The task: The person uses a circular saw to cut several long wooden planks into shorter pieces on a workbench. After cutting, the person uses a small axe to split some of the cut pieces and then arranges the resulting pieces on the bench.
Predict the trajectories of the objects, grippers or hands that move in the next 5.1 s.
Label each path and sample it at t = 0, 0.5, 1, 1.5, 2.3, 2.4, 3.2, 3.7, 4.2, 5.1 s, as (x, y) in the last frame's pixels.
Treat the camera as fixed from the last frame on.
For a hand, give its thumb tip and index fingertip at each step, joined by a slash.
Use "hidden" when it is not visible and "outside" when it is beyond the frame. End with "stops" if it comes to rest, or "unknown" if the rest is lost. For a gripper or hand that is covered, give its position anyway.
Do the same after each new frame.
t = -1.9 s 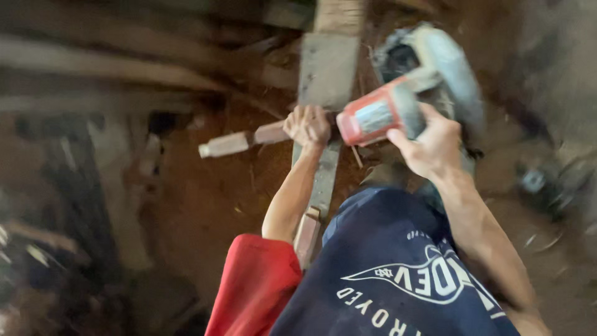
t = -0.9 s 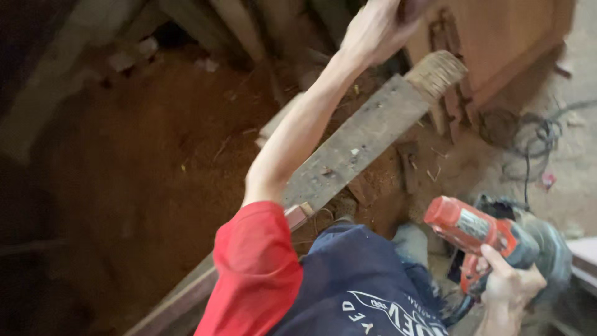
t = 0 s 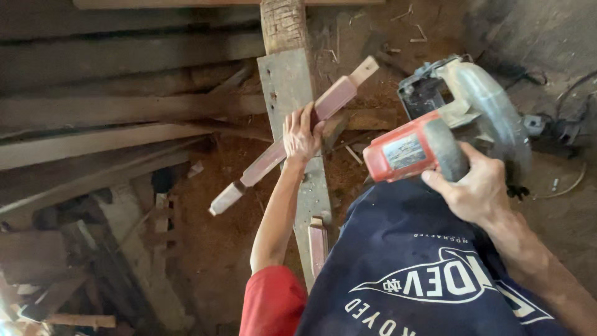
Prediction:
orange and grey circular saw: (452, 131) (403, 112) (406, 104) (395, 85) (461, 76) (469, 57) outside (459, 4) (445, 5) (445, 5)
short notched red wooden rail: (294, 140) (278, 149) (272, 151) (274, 156) (301, 122) (299, 114) (285, 121) stops
small wooden-handled axe: hidden (391, 59) (391, 59) (391, 59) (391, 59) (391, 59) (391, 59) (391, 59) (388, 51) (414, 76)
left hand: (325, 121)/(311, 102) (320, 125)/(300, 105) (319, 131)/(307, 107) (321, 129)/(313, 109) (329, 68)/(300, 60) (327, 55)/(294, 47) (429, 54)/(424, 53) (417, 66)/(413, 68) (410, 90)/(407, 92) (435, 69)/(433, 74)
right hand: (426, 172)/(437, 149) (351, 170)/(355, 143) (342, 170)/(346, 137) (335, 154)/(339, 132) (473, 105)/(477, 87) (484, 90)/(488, 67) (453, 14)/outside (447, 64)/(448, 55) (411, 81)/(412, 75) (449, 95)/(442, 82)

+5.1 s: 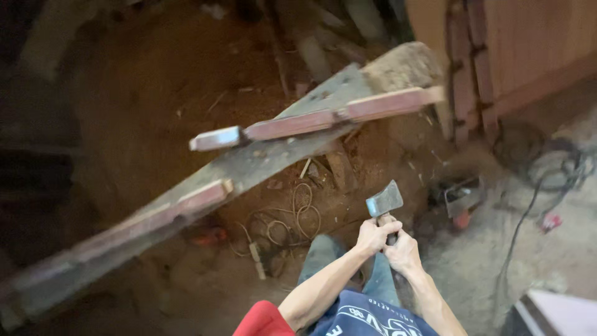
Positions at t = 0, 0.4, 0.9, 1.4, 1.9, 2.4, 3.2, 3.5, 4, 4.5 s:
short notched red wooden rail: (312, 121) (312, 121) (312, 121) (312, 121) (312, 121) (308, 116) (218, 244) outside outside outside
small wooden-handled axe: (386, 217) (322, 253) (247, 287) (267, 221) (273, 179) (244, 239) outside outside outside outside
left hand: (397, 227)/(393, 226) (311, 253)/(317, 247) (247, 277)/(253, 273) (268, 218)/(271, 212) (272, 212)/(273, 206) (246, 222)/(245, 223) outside/(195, 332) outside outside outside
right hand: (380, 243)/(389, 232) (339, 267)/(342, 248) (274, 290)/(268, 272) (288, 233)/(280, 213) (294, 192)/(284, 171) (322, 137)/(309, 111) (233, 251)/(214, 236) outside outside outside

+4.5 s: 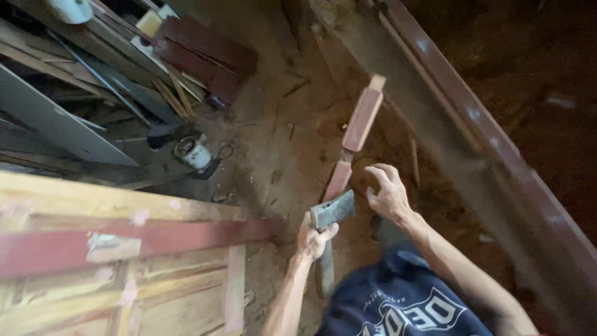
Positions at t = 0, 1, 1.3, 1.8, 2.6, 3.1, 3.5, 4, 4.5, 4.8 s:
short notched red wooden rail: (336, 185) (343, 35) (301, 40) (284, 46) (315, 33) (347, 89) (376, 81) (389, 101) (365, 119) (384, 130)
small wooden-handled axe: (326, 233) (332, 50) (337, 18) (331, 5) stops
left hand: (335, 231)/(325, 214) (340, 51)/(336, 55) (298, 48)/(299, 46) (284, 49)/(275, 44) (347, 18)/(323, 23) (340, 71)/(351, 52) (353, 75)/(359, 65) (369, 77)/(387, 71) (358, 100)/(375, 94) (374, 99)/(389, 84)
right hand: (369, 192)/(367, 174) (318, 78)/(334, 65) (331, 38)/(343, 24) (336, 27)/(344, 12) (355, 51)/(362, 36) (375, 80)/(379, 72) (391, 48)/(403, 29) (387, 78)/(405, 62) (359, 101)/(375, 90) (376, 111)/(397, 102)

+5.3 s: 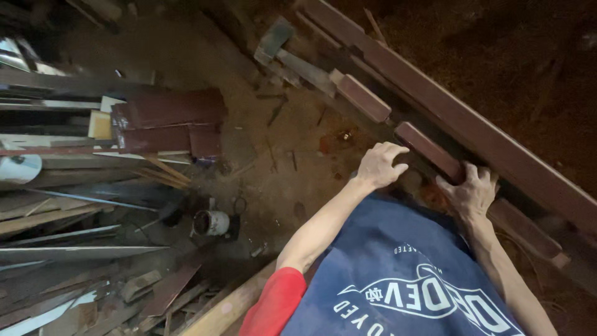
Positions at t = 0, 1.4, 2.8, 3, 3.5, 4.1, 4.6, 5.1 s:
short notched red wooden rail: (438, 157) (391, 124) (343, 109) stops
small wooden-handled axe: (291, 60) (276, 94) (256, 44) (263, 40) (233, 47) stops
long notched red wooden rail: (457, 117) (457, 117) (457, 117) (442, 122) (408, 135) (428, 148) (401, 134) (412, 113)
left hand: (405, 165)/(406, 150) (294, 139)/(286, 127) (275, 79)/(262, 75) (276, 75)/(255, 70) (333, 93)/(350, 55) (360, 98)/(379, 72) (359, 116)/(379, 89) (380, 104)/(400, 89)
right hand: (438, 179)/(463, 163) (388, 149)/(408, 128) (406, 111)/(421, 93) (417, 119)/(451, 99) (350, 118)/(365, 105) (436, 155)/(450, 164) (480, 167)/(489, 169) (377, 134)/(401, 113)

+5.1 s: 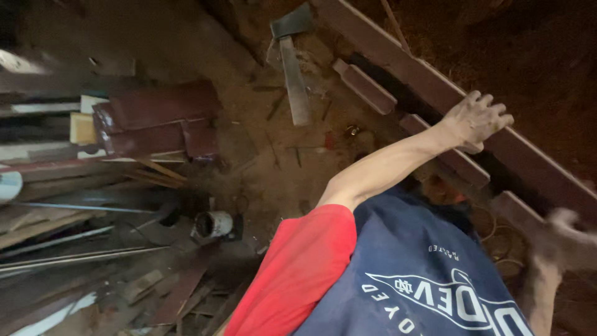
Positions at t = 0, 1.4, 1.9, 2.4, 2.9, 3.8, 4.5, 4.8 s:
short notched red wooden rail: (452, 157) (439, 157) (392, 193) (294, 211) (322, 191) (422, 114) (475, 198) (497, 294)
long notched red wooden rail: (476, 126) (492, 125) (523, 137) (499, 140) (476, 137) (449, 118) outside outside
left hand: (477, 135)/(508, 119) (393, 142)/(403, 133) (333, 201)/(337, 190) (253, 237)/(252, 231) (285, 236)/(272, 234) (356, 141)/(347, 121) (407, 143)/(422, 133) (464, 234)/(494, 238)
right hand: (511, 194)/(567, 178) (515, 170)/(551, 144) (519, 167)/(562, 139) (505, 171)/(539, 142) (494, 169)/(526, 155) (508, 194)/(549, 160) (482, 232)/(520, 233) (462, 291)/(497, 298)

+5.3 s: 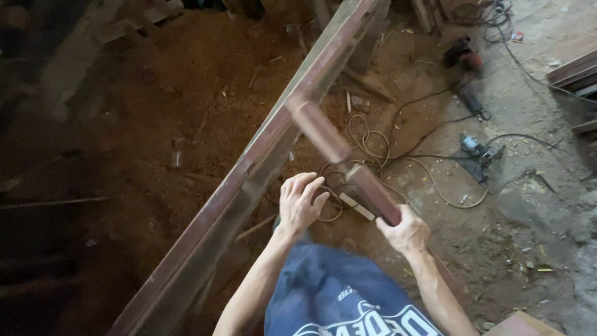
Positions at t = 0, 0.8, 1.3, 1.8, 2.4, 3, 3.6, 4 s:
short notched red wooden rail: (375, 196) (408, 100) (397, 30) outside (328, 6) (322, 2) (311, 23) (309, 27)
long notched red wooden rail: (252, 159) (252, 159) (334, 91) (302, 123) (278, 165) stops
left hand: (326, 195)/(321, 179) (343, 76)/(339, 64) (345, 43)/(332, 26) outside/(344, 8) (298, 35)/(300, 40) (301, 27)/(281, 24) (298, 39)/(273, 34) (295, 49)/(269, 48)
right hand: (378, 219)/(395, 209) (401, 117)/(421, 113) (397, 47)/(415, 36) outside outside outside outside outside

